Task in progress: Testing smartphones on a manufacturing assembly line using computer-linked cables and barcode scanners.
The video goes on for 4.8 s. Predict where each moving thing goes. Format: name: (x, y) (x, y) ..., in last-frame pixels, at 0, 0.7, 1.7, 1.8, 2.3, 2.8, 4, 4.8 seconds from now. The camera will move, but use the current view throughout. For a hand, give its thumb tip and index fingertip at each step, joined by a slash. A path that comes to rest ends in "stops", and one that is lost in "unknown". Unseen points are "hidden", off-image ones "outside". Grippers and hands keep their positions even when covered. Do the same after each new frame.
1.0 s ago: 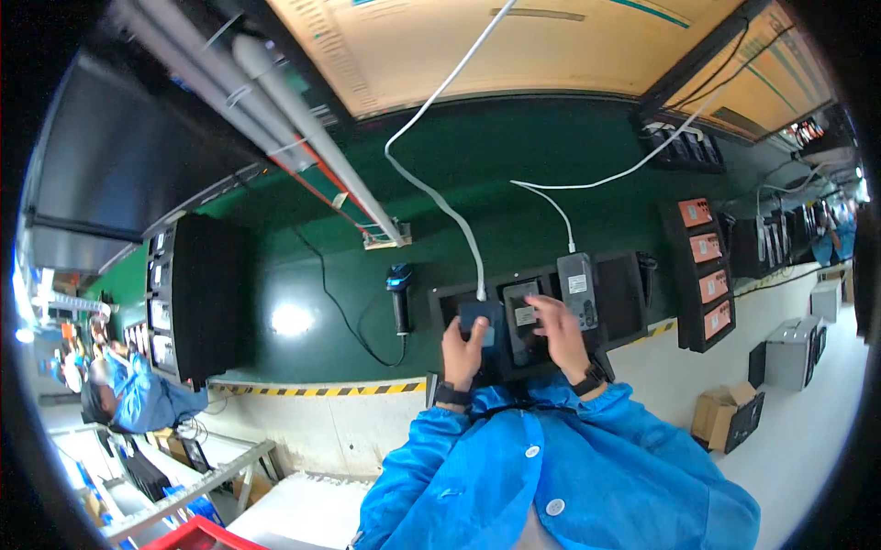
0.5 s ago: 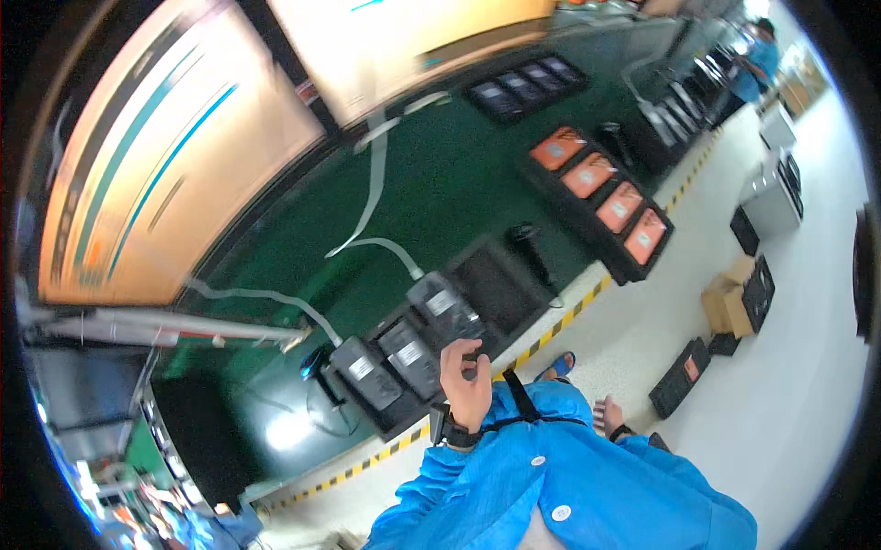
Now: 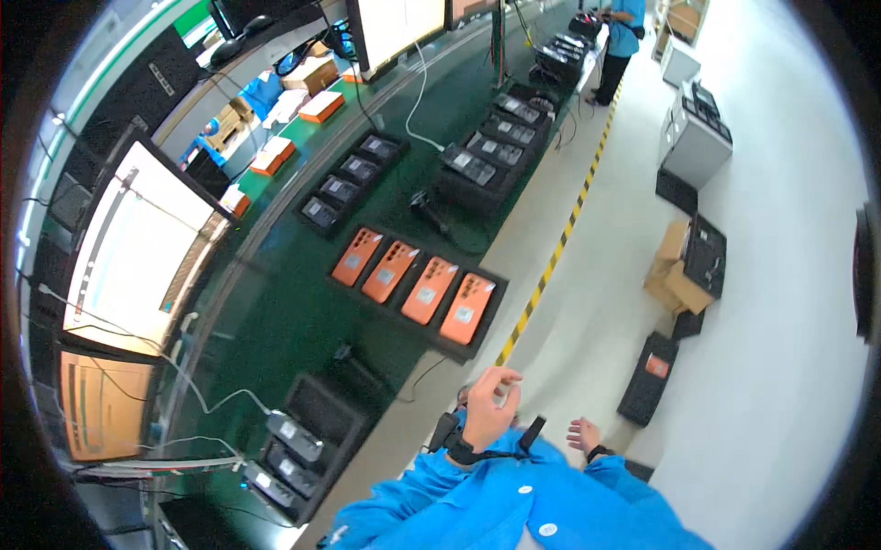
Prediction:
gray smartphone with white label: (508, 129) (508, 129) (508, 129) (508, 129) (508, 129) (508, 129) (508, 129) (506, 150)
black barcode scanner: (542, 104) (542, 104) (542, 104) (542, 104) (519, 129) (526, 119) (523, 133) (517, 119)
left hand: (515, 387)/(517, 378) (574, 189)/(573, 187) (503, 170)/(486, 170) (504, 172)/(488, 171) (506, 181)/(491, 177) (505, 180)/(495, 181) (509, 179)/(493, 179) (507, 148)/(491, 153)
right hand: (581, 417)/(570, 424) (633, 322)/(630, 327) (489, 117)/(491, 120) (494, 115)/(490, 115) (522, 136)/(525, 131) (525, 125)/(525, 122) (529, 134)/(527, 134) (516, 124)/(521, 121)

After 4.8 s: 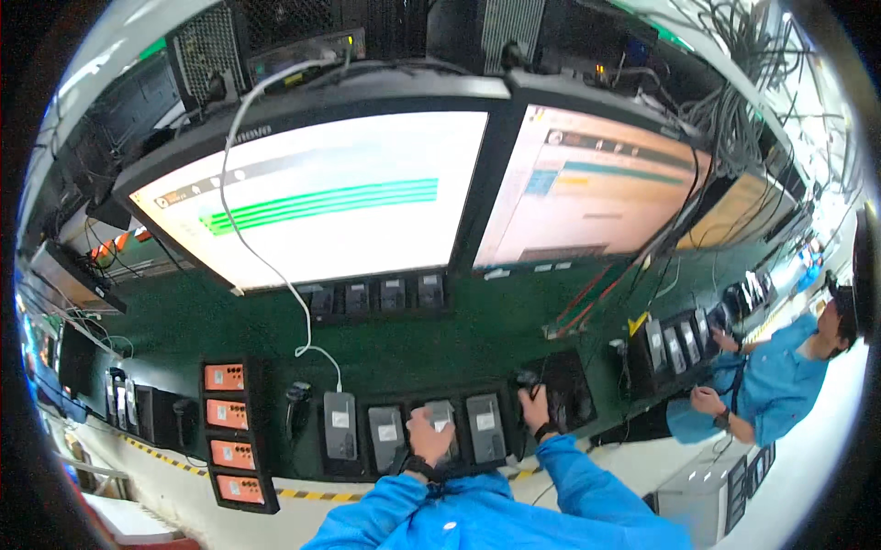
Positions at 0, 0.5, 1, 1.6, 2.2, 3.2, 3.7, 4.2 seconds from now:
gray smartphone with white label: (340, 426) (340, 426) (340, 426) (365, 434) (344, 435) stops
black barcode scanner: (295, 403) (295, 403) (295, 403) (295, 403) (295, 403) (369, 450) (295, 413) (293, 401)
white USB cable: (278, 274) (278, 274) (278, 274) (349, 281) (366, 297) (356, 288) (341, 288) (293, 308)
thin black USB cable: hidden (492, 363) (469, 368) hidden hidden hidden hidden hidden
left hand: (449, 425)/(432, 411) (444, 432)/(440, 421) (434, 438)/(429, 422) (370, 437)/(363, 422) (320, 417)/(303, 403) (383, 462)/(378, 471) (308, 425)/(298, 420) (398, 449)/(393, 430)
right hand: (519, 392)/(532, 392) (467, 408)/(464, 410) (452, 418)/(453, 413) (376, 405)/(375, 402) (409, 424)/(411, 428) (410, 401)/(406, 406) (386, 414)/(405, 416) (427, 418)/(422, 429)

